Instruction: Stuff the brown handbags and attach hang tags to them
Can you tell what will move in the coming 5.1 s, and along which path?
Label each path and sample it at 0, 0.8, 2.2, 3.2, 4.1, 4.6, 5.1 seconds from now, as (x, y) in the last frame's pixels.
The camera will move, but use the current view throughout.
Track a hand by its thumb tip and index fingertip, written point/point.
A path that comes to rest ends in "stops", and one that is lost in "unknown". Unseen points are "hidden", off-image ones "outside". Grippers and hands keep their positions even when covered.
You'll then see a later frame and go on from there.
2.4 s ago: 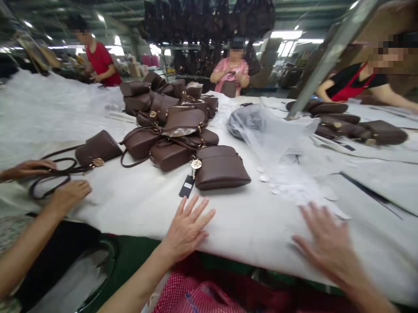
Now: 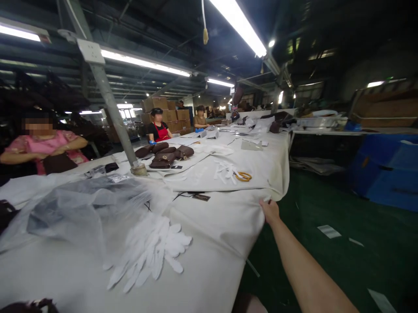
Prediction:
brown leather handbag with gold charm and black tag: (29, 308) (29, 308) outside outside outside outside outside
right hand: (259, 202)/(263, 202) (211, 262)/(210, 239) outside outside unknown

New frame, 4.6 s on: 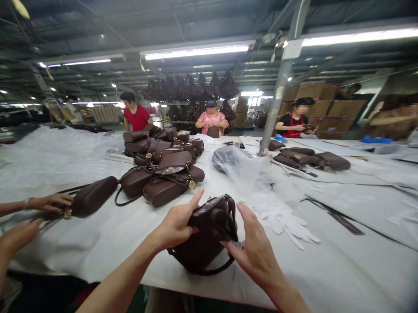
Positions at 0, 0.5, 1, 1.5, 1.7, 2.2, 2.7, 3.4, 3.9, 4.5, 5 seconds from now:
brown leather handbag with gold charm and black tag: (205, 235) (219, 231) (212, 223) (204, 219) (205, 221) (199, 226) (223, 226) (231, 241) (240, 249) (247, 250) (248, 238)
right hand: (229, 239)/(233, 209) (262, 234)/(254, 214) (266, 202)/(258, 195) (253, 194)/(239, 190) (255, 188)/(238, 183) (254, 182)/(239, 176) (239, 166)/(226, 168) (251, 186)/(251, 191) (248, 216)/(247, 214) (239, 205)/(244, 219) (243, 213)/(255, 234)

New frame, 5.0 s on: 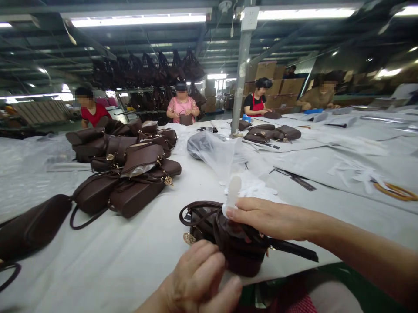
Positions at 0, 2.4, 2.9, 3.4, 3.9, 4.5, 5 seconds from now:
brown leather handbag with gold charm and black tag: (232, 239) (227, 239) (240, 245) (245, 243) (241, 240) (235, 234) (236, 235)
left hand: (223, 273)/(236, 275) (216, 252)/(214, 246) (213, 249)/(214, 249) (236, 254)/(228, 244) (231, 225)/(235, 227) (211, 203)/(212, 208) (209, 199)/(208, 203)

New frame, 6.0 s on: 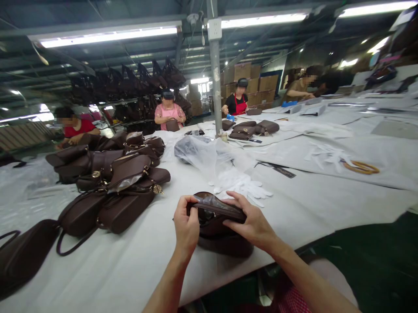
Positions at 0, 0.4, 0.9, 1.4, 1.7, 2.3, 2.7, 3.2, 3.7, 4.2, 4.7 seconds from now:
brown leather handbag with gold charm and black tag: (221, 228) (229, 227) (231, 226) (230, 225) (220, 224) (216, 224) (215, 229) (226, 234) (240, 228) (235, 218) (236, 219)
left hand: (193, 205)/(196, 202) (226, 236)/(236, 226) (224, 213)/(239, 204) (243, 221)/(247, 206) (245, 221)/(249, 216) (240, 219)/(248, 219) (235, 221)/(238, 228) (213, 218)/(215, 228) (231, 227)/(225, 212) (227, 225)/(226, 218) (242, 230)/(242, 228)
right hand: (227, 223)/(225, 195) (231, 218)/(225, 200) (244, 225)/(240, 208) (259, 217)/(252, 216) (251, 216)/(240, 208) (241, 240)/(238, 214) (229, 233)/(232, 226) (244, 240)/(238, 230) (263, 221)/(259, 213) (261, 199)/(261, 197) (242, 203)/(240, 207)

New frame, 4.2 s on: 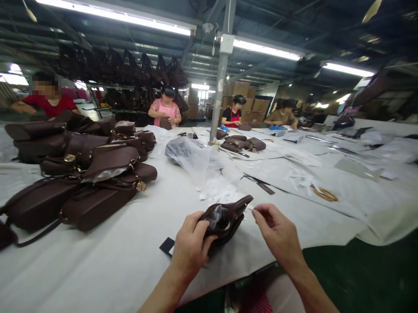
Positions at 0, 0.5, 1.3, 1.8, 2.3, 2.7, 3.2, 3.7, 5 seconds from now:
brown leather handbag with gold charm and black tag: (221, 226) (223, 227) (225, 229) (229, 229) (234, 230) (235, 223) (240, 228) (243, 228) (235, 236)
left hand: (213, 233)/(213, 225) (227, 239)/(227, 237) (225, 238)/(221, 224) (232, 231)/(230, 215) (233, 237)/(230, 213) (230, 228)/(231, 219) (235, 229)/(245, 227) (236, 230)/(245, 234) (224, 220)/(227, 211)
right hand: (249, 211)/(248, 208) (231, 212)/(228, 216) (222, 220)/(225, 222) (229, 227)/(230, 212) (234, 224)/(230, 218) (238, 226)/(232, 210) (251, 207)/(250, 205) (254, 201)/(252, 207) (242, 210)/(243, 220)

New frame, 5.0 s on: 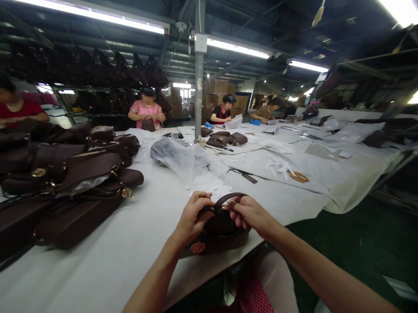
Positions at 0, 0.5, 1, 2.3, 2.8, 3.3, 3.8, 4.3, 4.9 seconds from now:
brown leather handbag with gold charm and black tag: (221, 228) (221, 225) (206, 223) (203, 225) (199, 229) (199, 228) (204, 228) (208, 227) (210, 223)
left hand: (210, 214)/(212, 206) (210, 232)/(206, 210) (200, 227)/(199, 208) (204, 241)/(200, 212) (193, 234)/(199, 216) (196, 225)/(194, 215) (190, 223)/(197, 214) (193, 211)/(194, 212) (187, 213)/(181, 213)
right hand: (225, 203)/(227, 212) (214, 206)/(219, 214) (206, 204)/(213, 212) (197, 214)/(202, 223) (191, 217)/(199, 232) (200, 223)/(195, 216) (197, 218)/(199, 217) (195, 215)/(200, 213) (201, 212)/(206, 216)

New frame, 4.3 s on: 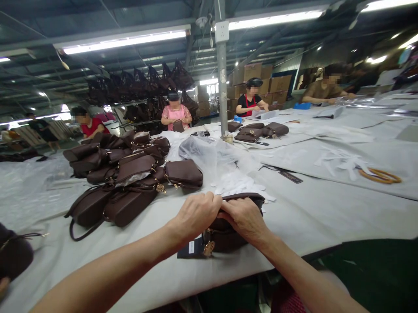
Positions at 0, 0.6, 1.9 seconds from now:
brown leather handbag with gold charm and black tag: (231, 226) (232, 222) (228, 234)
left hand: (214, 207)/(215, 209) (207, 209)/(201, 208) (206, 224)/(206, 207)
right hand: (216, 211)/(223, 211) (223, 210)/(229, 215) (247, 218)/(244, 209)

